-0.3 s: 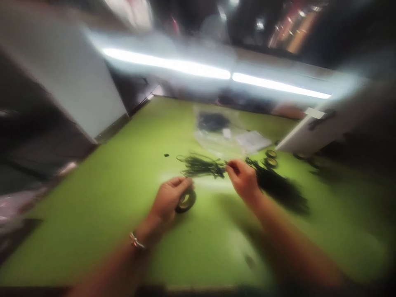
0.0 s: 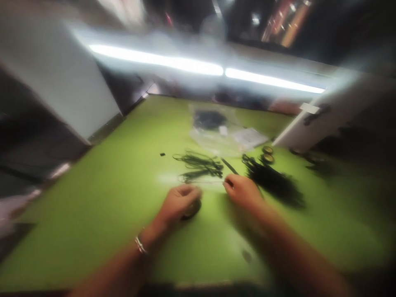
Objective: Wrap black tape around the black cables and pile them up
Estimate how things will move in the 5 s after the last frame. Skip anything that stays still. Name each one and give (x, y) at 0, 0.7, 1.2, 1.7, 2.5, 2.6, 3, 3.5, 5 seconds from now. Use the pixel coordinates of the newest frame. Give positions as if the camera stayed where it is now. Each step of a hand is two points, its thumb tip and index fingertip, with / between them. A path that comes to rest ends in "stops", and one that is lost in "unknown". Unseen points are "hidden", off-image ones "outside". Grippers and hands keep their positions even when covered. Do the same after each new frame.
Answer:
roll of black tape: (191, 207) (192, 210) hidden hidden (202, 213) (201, 212) (197, 211) (198, 214) (198, 217)
looped black cable: (203, 182) (215, 169) (208, 186) (208, 187) (202, 182) (205, 180) (197, 185) (192, 190) (191, 195)
left hand: (202, 189)/(200, 197) (205, 192)/(202, 198) (210, 199)/(208, 202) (212, 204)/(215, 202) (214, 199)/(213, 208) (212, 197)/(211, 206) (208, 195)/(205, 200) (211, 197)/(208, 201) (209, 196)/(207, 206)
right hand: (227, 180)/(226, 183) (230, 178)/(230, 185) (212, 197)/(210, 200) (213, 198)/(214, 205) (214, 195)/(213, 202) (216, 193)/(215, 196) (216, 199)/(213, 202) (214, 198)/(212, 203) (213, 202)/(208, 200)

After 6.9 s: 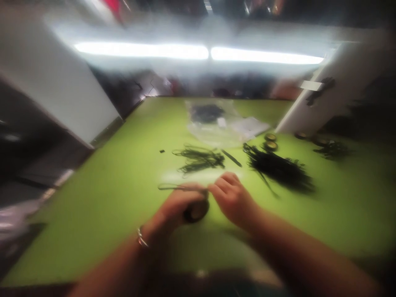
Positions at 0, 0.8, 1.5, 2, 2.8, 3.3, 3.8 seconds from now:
roll of black tape: (196, 209) (198, 206) (199, 204) (199, 204) (198, 205) (198, 202) (199, 200)
looped black cable: (189, 189) (190, 193) (190, 189) (195, 194) (194, 189) (196, 195) (199, 188)
left hand: (205, 196)/(205, 196) (208, 188)/(205, 195) (209, 183)/(212, 197) (206, 190)/(207, 195) (207, 186)/(207, 196) (206, 191)/(208, 194) (207, 195)/(209, 197)
right hand: (214, 189)/(213, 196) (212, 190)/(212, 197) (218, 185)/(212, 184) (213, 189)/(210, 192) (219, 186)/(211, 186) (213, 189)/(213, 194) (218, 183)/(221, 193)

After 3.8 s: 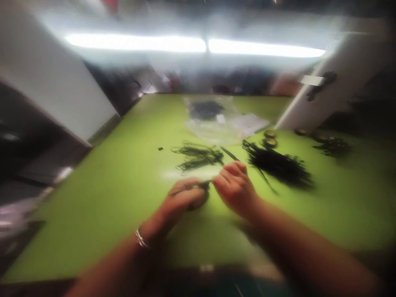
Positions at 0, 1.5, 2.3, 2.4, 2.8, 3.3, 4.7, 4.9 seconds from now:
looped black cable: (197, 185) (199, 185) (200, 184) (199, 184) (202, 188) (199, 185) (201, 183) (205, 184)
left hand: (206, 192)/(207, 194) (205, 186)/(203, 191) (207, 184)/(206, 191) (206, 183)/(205, 189) (206, 189)/(209, 190) (207, 185)/(207, 195) (206, 180)/(209, 189) (205, 184)/(206, 189)
right hand: (216, 179)/(219, 190) (212, 185)/(210, 184) (217, 183)/(212, 184) (215, 184)/(212, 187) (212, 189)/(213, 194) (216, 184)/(212, 187) (213, 183)/(211, 187) (212, 186)/(210, 190)

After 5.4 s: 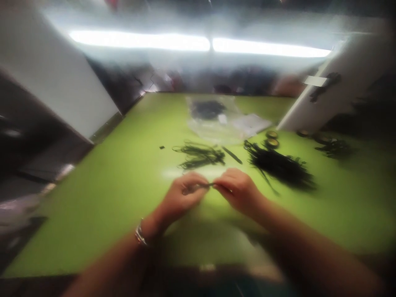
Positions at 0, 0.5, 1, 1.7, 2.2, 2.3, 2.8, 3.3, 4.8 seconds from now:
looped black cable: (206, 185) (206, 186) (209, 183) (212, 186) (210, 180) (211, 182) (211, 189) (215, 181) (212, 183)
left hand: (207, 189)/(209, 189) (206, 189)/(209, 191) (207, 189)/(209, 187) (207, 190)/(214, 186) (208, 187)/(211, 184) (208, 187)/(209, 189) (207, 191)/(209, 192) (209, 190)/(213, 179) (208, 185)/(206, 191)
right hand: (214, 186)/(214, 189) (212, 188)/(211, 193) (215, 184)/(215, 188) (213, 187)/(215, 195) (215, 181)/(213, 184) (215, 182)/(212, 184) (211, 190)/(216, 200) (218, 181)/(216, 184) (220, 184)/(213, 183)

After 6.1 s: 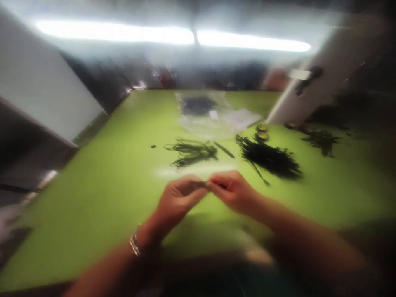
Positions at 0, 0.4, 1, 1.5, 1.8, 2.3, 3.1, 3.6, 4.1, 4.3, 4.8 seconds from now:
roll of black tape: hidden hidden hidden (221, 212) (215, 207) (213, 202) (212, 197) (211, 194) (194, 184) stops
looped black cable: (205, 184) (216, 230) (258, 193) (282, 171) (260, 162) (264, 161) (261, 175) stops
left hand: (208, 190)/(207, 190) (219, 241)/(221, 247) unknown
right hand: (207, 187)/(216, 198) (223, 238)/(244, 252) unknown

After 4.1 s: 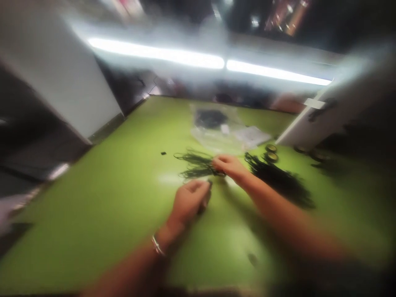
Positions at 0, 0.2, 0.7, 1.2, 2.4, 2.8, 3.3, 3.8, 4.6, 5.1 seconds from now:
roll of black tape: (204, 199) (205, 197) (207, 198) (210, 205) (211, 206) (210, 209) (211, 204) (211, 210) (215, 210) (215, 211)
looped black cable: hidden hidden hidden (197, 180) (199, 185) (204, 185) (204, 183) (204, 188) (206, 192) (206, 194)
left hand: (212, 182)/(212, 190) (212, 182)/(212, 189) (214, 183)/(212, 190) (218, 189)/(215, 195) (214, 188)/(210, 203) (214, 186)/(210, 201) (219, 188)/(215, 198) (219, 187)/(214, 206) (224, 195)/(221, 189) (222, 200)/(218, 211)
right hand: (214, 160)/(213, 167) (214, 156)/(215, 158) (221, 153)/(220, 156) (222, 191)/(225, 198) (221, 194)/(219, 194) (221, 197)/(215, 199) (231, 186)/(227, 186) (225, 195)/(221, 201) (226, 193)/(225, 199) (229, 192)/(228, 199)

